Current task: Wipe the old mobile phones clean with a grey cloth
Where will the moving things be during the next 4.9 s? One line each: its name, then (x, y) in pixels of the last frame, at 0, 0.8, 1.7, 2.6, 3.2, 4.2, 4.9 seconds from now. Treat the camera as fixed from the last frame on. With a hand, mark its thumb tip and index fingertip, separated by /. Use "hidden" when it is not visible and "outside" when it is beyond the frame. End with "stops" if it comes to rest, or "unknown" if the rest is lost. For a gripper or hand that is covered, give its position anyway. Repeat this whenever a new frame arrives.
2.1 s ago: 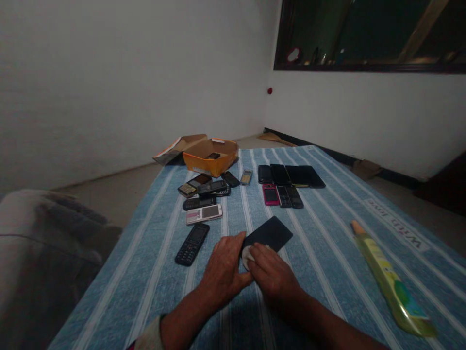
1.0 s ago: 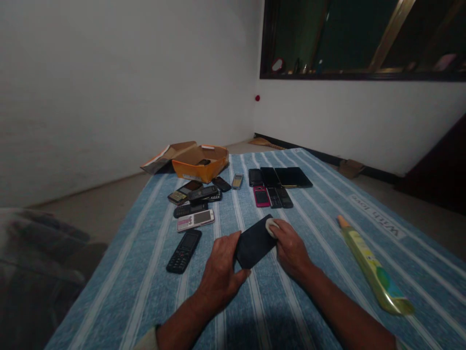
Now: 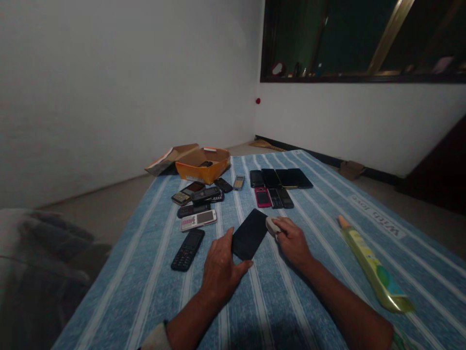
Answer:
white-backed smartphone with black screen: (250, 234) (251, 235) (243, 233) (242, 219) (241, 218) (263, 232) (263, 232)
grey cloth: (272, 227) (251, 231) (265, 216) (270, 213) (271, 215) (246, 238) (246, 235)
left hand: (243, 259)/(234, 228) (248, 264)/(246, 241) (242, 239)/(237, 237) (225, 224)/(230, 229) (222, 224)/(228, 228) (249, 264)/(242, 234) (248, 262)/(242, 230)
right hand: (281, 233)/(268, 221) (262, 240)/(245, 231) (274, 225)/(262, 215) (278, 219)/(270, 210) (277, 221)/(268, 211) (255, 245)/(242, 240) (251, 241)/(241, 233)

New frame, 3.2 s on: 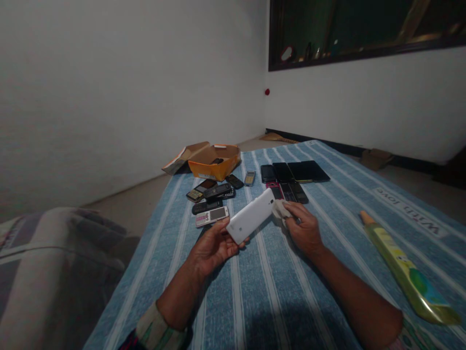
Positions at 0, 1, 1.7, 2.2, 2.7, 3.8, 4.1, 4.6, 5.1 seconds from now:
white-backed smartphone with black screen: (250, 216) (273, 230) (274, 230) (274, 228) (268, 224) stops
grey cloth: (282, 210) (258, 233) (258, 230) (254, 236) (270, 229) (272, 232) (274, 235) (279, 235) (281, 230)
yellow-green spray bottle: (408, 272) (408, 272) (408, 272) (408, 272) (408, 272) (408, 272) (408, 272) (389, 265) (369, 288)
left hand: (233, 219)/(239, 223) (262, 259)/(254, 230) (261, 257)/(254, 225) (262, 257)/(254, 225) (273, 237)/(271, 228) (281, 239)/(280, 236) (280, 240)/(279, 235) (284, 237)/(284, 233) (283, 232)/(286, 230)
right hand: (290, 216)/(279, 206) (267, 240)/(254, 235) (263, 236)/(253, 228) (264, 246)/(246, 239) (271, 229)/(269, 216) (274, 233)/(274, 224) (308, 222)/(305, 209) (348, 219)/(347, 203) (311, 231)/(303, 211)

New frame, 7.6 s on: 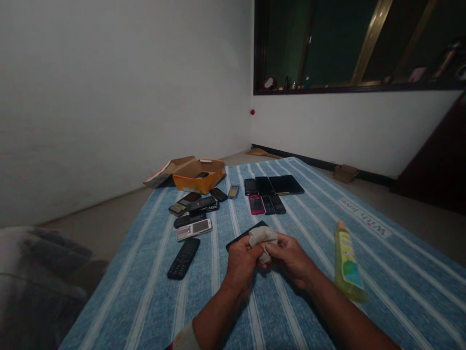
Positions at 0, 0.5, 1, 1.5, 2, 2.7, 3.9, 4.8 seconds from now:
white-backed smartphone with black screen: (247, 234) (247, 234) (248, 245) (253, 241) (255, 239) (255, 239) (249, 245) (253, 243)
grey cloth: (263, 240) (265, 241) (263, 230) (239, 257) (237, 244) (240, 240) (266, 238) (244, 259)
left hand: (270, 247)/(270, 240) (270, 249)/(268, 241) (237, 259)/(234, 242) (240, 266)/(239, 251) (240, 267)/(238, 245) (240, 268)/(235, 241) stops
right hand: (265, 246)/(256, 241) (266, 242)/(263, 239) (266, 232)/(263, 236) (247, 265)/(240, 261) (244, 248)/(239, 248) (243, 247)/(240, 246) (268, 248)/(263, 247) (248, 269)/(243, 265)

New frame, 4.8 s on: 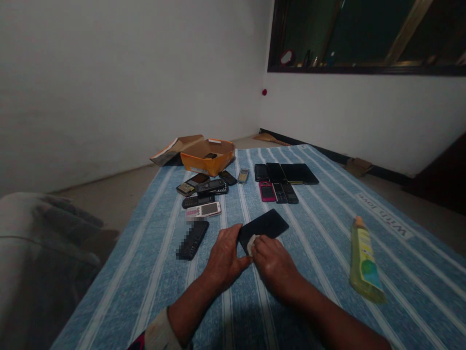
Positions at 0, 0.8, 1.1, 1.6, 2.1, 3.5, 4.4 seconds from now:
grey cloth: (253, 244) (255, 247) (244, 232) (269, 231) (263, 240) hidden (277, 218)
right hand: (257, 255)/(251, 250) (255, 259)/(250, 256) (245, 243)/(241, 242) (270, 241)/(263, 239) (264, 250)/(258, 249) (275, 215)/(271, 219) (284, 226)/(278, 229)

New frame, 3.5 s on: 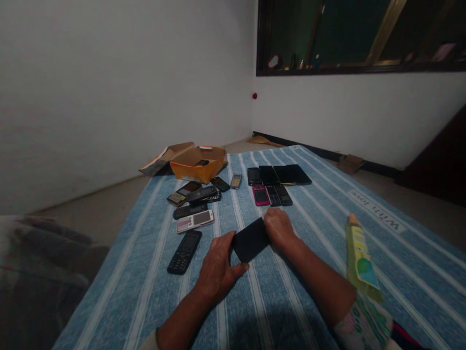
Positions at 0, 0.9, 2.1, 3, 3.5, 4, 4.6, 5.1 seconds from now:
white-backed smartphone with black screen: (253, 239) (254, 237) (253, 230) stops
grey cloth: hidden (272, 222) (273, 232) (280, 237) (285, 237) (279, 237) (275, 235) (274, 233)
yellow-green spray bottle: (361, 261) (361, 261) (361, 261) (361, 261) (361, 261) (361, 261) (350, 255) (343, 264)
left hand: (242, 263)/(237, 232) (242, 263)/(240, 237) (266, 251)/(260, 230) (283, 243)/(277, 225) (293, 252)/(288, 232) (280, 244)/(281, 233) (278, 240)/(279, 241) (278, 238)/(278, 234)
right hand: (270, 219)/(267, 223) (279, 229)/(274, 233) (274, 231)/(273, 220) (284, 246)/(284, 235) (285, 240)/(286, 233) (285, 245)/(280, 239) (335, 214)/(342, 205) (310, 220)/(310, 203)

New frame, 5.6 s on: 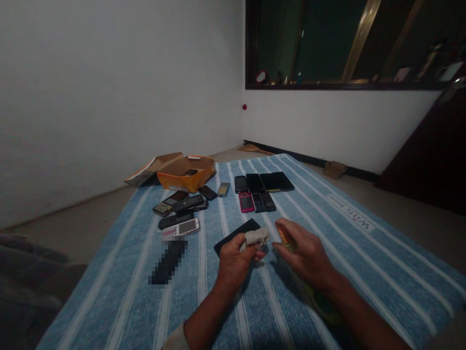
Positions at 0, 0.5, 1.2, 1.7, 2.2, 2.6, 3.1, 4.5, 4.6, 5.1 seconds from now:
grey cloth: (256, 238) (258, 239) (254, 237) (257, 239) (257, 236) (251, 238) (247, 241) (249, 248) (249, 249) (250, 244)
yellow-green spray bottle: (315, 288) (316, 291) (330, 257) (335, 260) stops
left hand: (260, 244)/(260, 240) (261, 244)/(262, 240) (258, 243)/(259, 238) (262, 247)/(259, 238) (256, 249)/(254, 245) (248, 250)/(249, 241) (246, 248)/(245, 238) (250, 258)/(246, 242) (252, 260)/(248, 249) (250, 255)/(249, 250)
right hand: (277, 244)/(272, 223) (278, 243)/(271, 223) (314, 213)/(319, 207) (257, 249)/(252, 239) (255, 236)/(253, 233) (250, 240)/(246, 238) (245, 247)/(241, 242) (245, 255)/(246, 254) (246, 256)/(246, 256) (248, 253)/(248, 251)

